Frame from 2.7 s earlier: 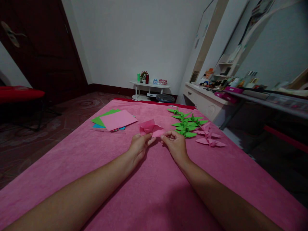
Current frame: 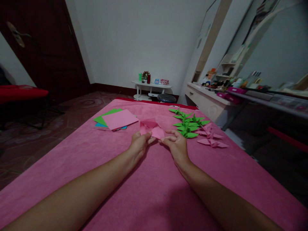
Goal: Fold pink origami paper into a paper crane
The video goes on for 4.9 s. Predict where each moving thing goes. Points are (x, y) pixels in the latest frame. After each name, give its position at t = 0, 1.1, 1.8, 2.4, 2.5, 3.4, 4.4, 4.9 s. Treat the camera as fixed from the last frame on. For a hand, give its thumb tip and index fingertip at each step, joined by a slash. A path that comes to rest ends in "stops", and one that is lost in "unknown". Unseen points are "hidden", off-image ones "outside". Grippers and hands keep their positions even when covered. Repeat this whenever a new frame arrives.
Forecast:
partly folded pink origami paper: (152, 129) (161, 137) (163, 143) (163, 145) (164, 145) (164, 150) (162, 152) (160, 151)
left hand: (153, 133)/(152, 131) (160, 137)/(160, 138) (162, 141)/(157, 145) (164, 145)/(161, 147) (164, 146)/(162, 148) (165, 152)/(162, 154) (159, 154)/(158, 155) (157, 151)/(156, 153)
right hand: (162, 138)/(167, 132) (163, 137)/(167, 131) (167, 135)/(169, 127) (168, 135)/(164, 133) (168, 136)/(163, 133) (169, 140)/(164, 141) (167, 143)/(165, 144) (167, 145)/(166, 145)

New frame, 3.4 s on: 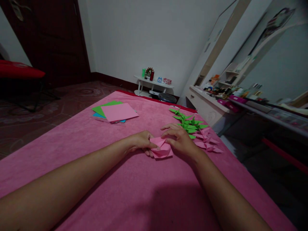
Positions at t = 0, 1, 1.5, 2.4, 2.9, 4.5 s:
left hand: (163, 150)/(159, 151) (157, 151)/(155, 152) (155, 149)/(153, 150) (158, 149)/(156, 150) (158, 150)/(156, 150) (162, 146)/(156, 148)

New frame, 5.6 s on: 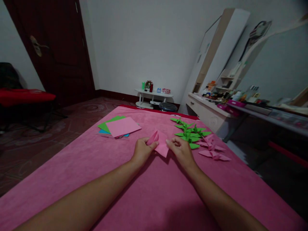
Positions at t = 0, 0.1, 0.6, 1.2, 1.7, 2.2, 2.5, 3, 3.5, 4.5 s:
partly folded pink origami paper: (159, 144) (160, 143) (159, 144) (160, 146) (158, 147) (157, 148) (158, 148) (157, 148) (157, 148) (161, 155)
left hand: (160, 142)/(157, 145) (161, 143)/(159, 144) (161, 145)/(160, 144) (163, 148)/(161, 145) (162, 146)/(160, 146) (161, 145)/(159, 146) (161, 142)/(160, 145) (158, 141)/(159, 145) (159, 143)/(159, 146) (163, 147)/(160, 153)

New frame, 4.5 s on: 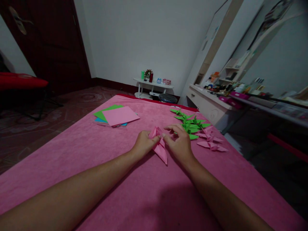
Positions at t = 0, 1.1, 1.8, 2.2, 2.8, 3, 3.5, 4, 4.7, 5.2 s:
partly folded pink origami paper: (159, 144) (160, 143) (166, 145) (167, 150) (164, 150) (162, 146) (163, 139) (159, 138) (160, 138) (164, 144)
left hand: (162, 136)/(158, 142) (163, 134)/(162, 140) (157, 132)/(162, 131) (156, 136)/(160, 138) (158, 135)/(159, 130) (158, 132)/(157, 127) (162, 131)/(159, 127) (163, 132)/(160, 127) (164, 134)/(160, 128) (166, 141)/(165, 134)
right hand: (164, 135)/(163, 131) (162, 138)/(164, 136) (167, 139)/(169, 138) (168, 144)/(169, 142) (166, 143)/(168, 143) (165, 140)/(167, 140) (168, 133)/(169, 136) (166, 134)/(167, 138) (166, 134)/(167, 138) (172, 131)/(170, 128)

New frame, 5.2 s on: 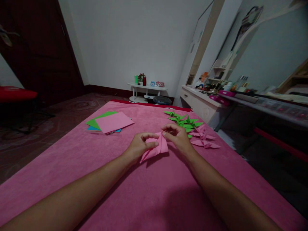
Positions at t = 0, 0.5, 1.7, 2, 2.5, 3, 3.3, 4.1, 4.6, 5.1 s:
partly folded pink origami paper: (157, 146) (155, 151) (153, 151) (153, 151) (153, 152) (155, 155) (153, 158) (154, 152) stops
left hand: (159, 144)/(158, 137) (157, 148)/(159, 142) (156, 146)/(162, 138) (156, 145)/(162, 138) (156, 146)/(163, 139) (158, 148)/(163, 148) (164, 153)/(159, 148) (157, 147)/(156, 149) (159, 146)/(162, 141) (158, 145)/(158, 144)
right hand: (164, 133)/(162, 131) (166, 140)/(163, 141) (163, 139)/(163, 140) (163, 140)/(163, 140) (162, 139)/(163, 141) (165, 139)/(165, 142) (164, 139)/(165, 142) (162, 138)/(164, 141) (162, 137)/(164, 141) (161, 143)/(161, 141)

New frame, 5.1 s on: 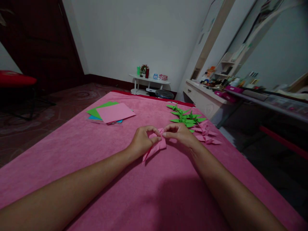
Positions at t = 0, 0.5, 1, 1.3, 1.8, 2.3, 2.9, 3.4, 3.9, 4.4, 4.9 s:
partly folded pink origami paper: (156, 144) (156, 144) (156, 144) (150, 135) (151, 135) (150, 132) (148, 129) (152, 132) (153, 133) (155, 133) (159, 129)
left hand: (160, 138)/(160, 137) (161, 138)/(159, 137) (161, 139)/(159, 126) (154, 127)/(145, 117) (154, 126)/(149, 120) (154, 127)/(149, 123) (151, 123)/(147, 122) (154, 126)/(151, 126) (157, 129)/(153, 127) (158, 130)/(156, 126) (162, 136)/(162, 134)
right hand: (164, 136)/(164, 134) (162, 135)/(164, 135) (162, 131)/(166, 136) (162, 126)/(163, 132) (156, 132)/(158, 139) (157, 130)/(158, 138) (155, 133)/(156, 139) (158, 132)/(159, 139) (159, 132)/(161, 136) (158, 130)/(163, 135) (163, 127)/(166, 132)

